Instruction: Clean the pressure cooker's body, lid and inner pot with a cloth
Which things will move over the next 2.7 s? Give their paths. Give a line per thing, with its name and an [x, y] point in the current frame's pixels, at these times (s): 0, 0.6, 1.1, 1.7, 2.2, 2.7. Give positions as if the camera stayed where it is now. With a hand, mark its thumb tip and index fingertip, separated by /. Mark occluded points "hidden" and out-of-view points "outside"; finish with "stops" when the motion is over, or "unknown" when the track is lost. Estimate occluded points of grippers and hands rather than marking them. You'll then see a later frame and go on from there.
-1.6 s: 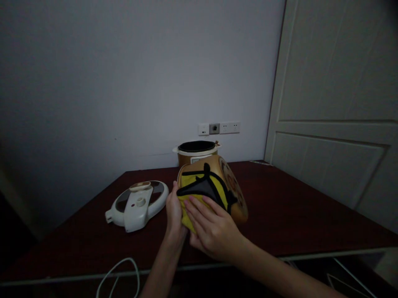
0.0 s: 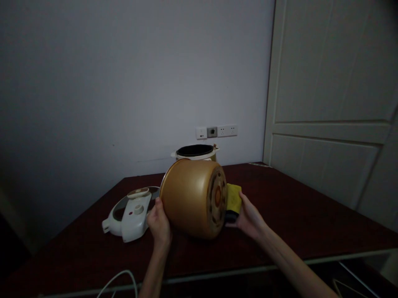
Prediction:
golden inner pot: [193, 199] [209, 198] [205, 195] [199, 202] [208, 216] [205, 212]
yellow and grey cloth: [233, 203] [242, 194] [240, 176] [228, 163] [218, 159] [205, 154]
left hand: [160, 198]/[167, 204] [178, 195]/[185, 198] [174, 191]/[180, 193] [170, 203]/[175, 210] [168, 226]/[169, 232] [168, 227]/[169, 227]
right hand: [237, 194]/[224, 197] [241, 187]/[234, 187] [240, 171]/[233, 172] [230, 165]/[223, 166] [207, 174]/[205, 178] [206, 155]/[209, 171]

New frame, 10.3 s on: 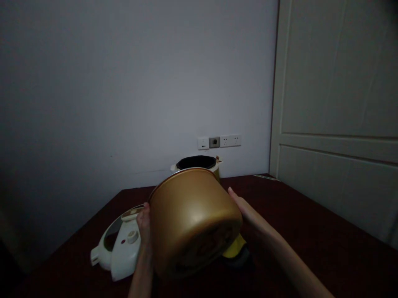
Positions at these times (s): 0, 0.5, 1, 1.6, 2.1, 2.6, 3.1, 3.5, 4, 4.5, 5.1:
golden inner pot: [195, 222] [206, 227] [198, 165] [190, 141] [194, 148] [195, 153] [197, 157] [197, 161] [197, 164] stops
right hand: [226, 189]/[211, 197] [244, 195]/[228, 194] unknown

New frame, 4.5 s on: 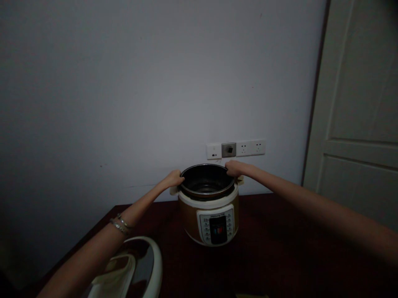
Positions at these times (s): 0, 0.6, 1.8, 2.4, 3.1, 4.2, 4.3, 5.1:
left hand: [182, 178]/[181, 181] [182, 180]/[181, 182] [174, 176]/[170, 175] [170, 187]/[173, 186] [165, 185]/[173, 182] [168, 188]/[168, 185] stops
right hand: [229, 175]/[227, 173] [229, 176]/[228, 174] [253, 166]/[250, 163] [249, 175]/[248, 176] [250, 173]/[244, 174] [252, 176]/[248, 174] [251, 176]/[248, 174] [248, 174]/[248, 179]

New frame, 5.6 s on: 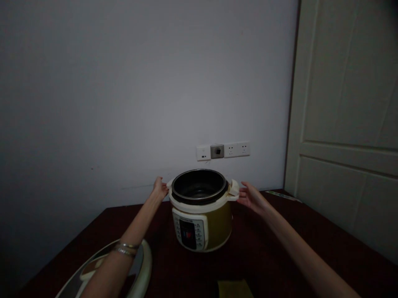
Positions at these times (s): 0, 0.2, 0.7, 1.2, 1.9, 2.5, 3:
gold and white pressure cooker body: [201, 218] [203, 217] [201, 218] [198, 221] [200, 221] [201, 220] [207, 228]
left hand: [163, 178]/[167, 179] [168, 172]/[173, 177] [184, 163]/[189, 170] [188, 164]/[192, 168] [194, 218]/[190, 239] [198, 240]/[205, 229] [192, 233]/[203, 227]
right hand: [240, 185]/[235, 187] [241, 192]/[237, 192] [228, 212]/[218, 213] [214, 228]/[203, 221] [214, 159]/[214, 160] unknown

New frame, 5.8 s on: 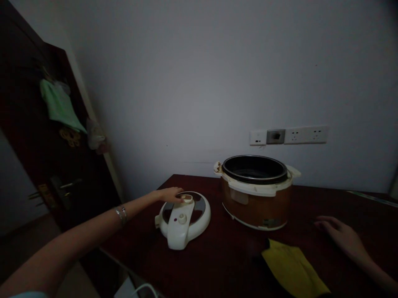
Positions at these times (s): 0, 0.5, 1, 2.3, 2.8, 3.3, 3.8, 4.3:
white pressure cooker lid: [184, 218] [185, 218] [184, 217] [235, 155] [243, 162] [246, 165] [249, 168] [251, 169]
left hand: [184, 202]/[184, 195] [190, 204]/[188, 198] [193, 203]/[189, 199] [251, 134]/[242, 136] [260, 142]/[250, 142] [263, 146]/[254, 146] [268, 148]/[257, 147] [270, 149]/[258, 148]

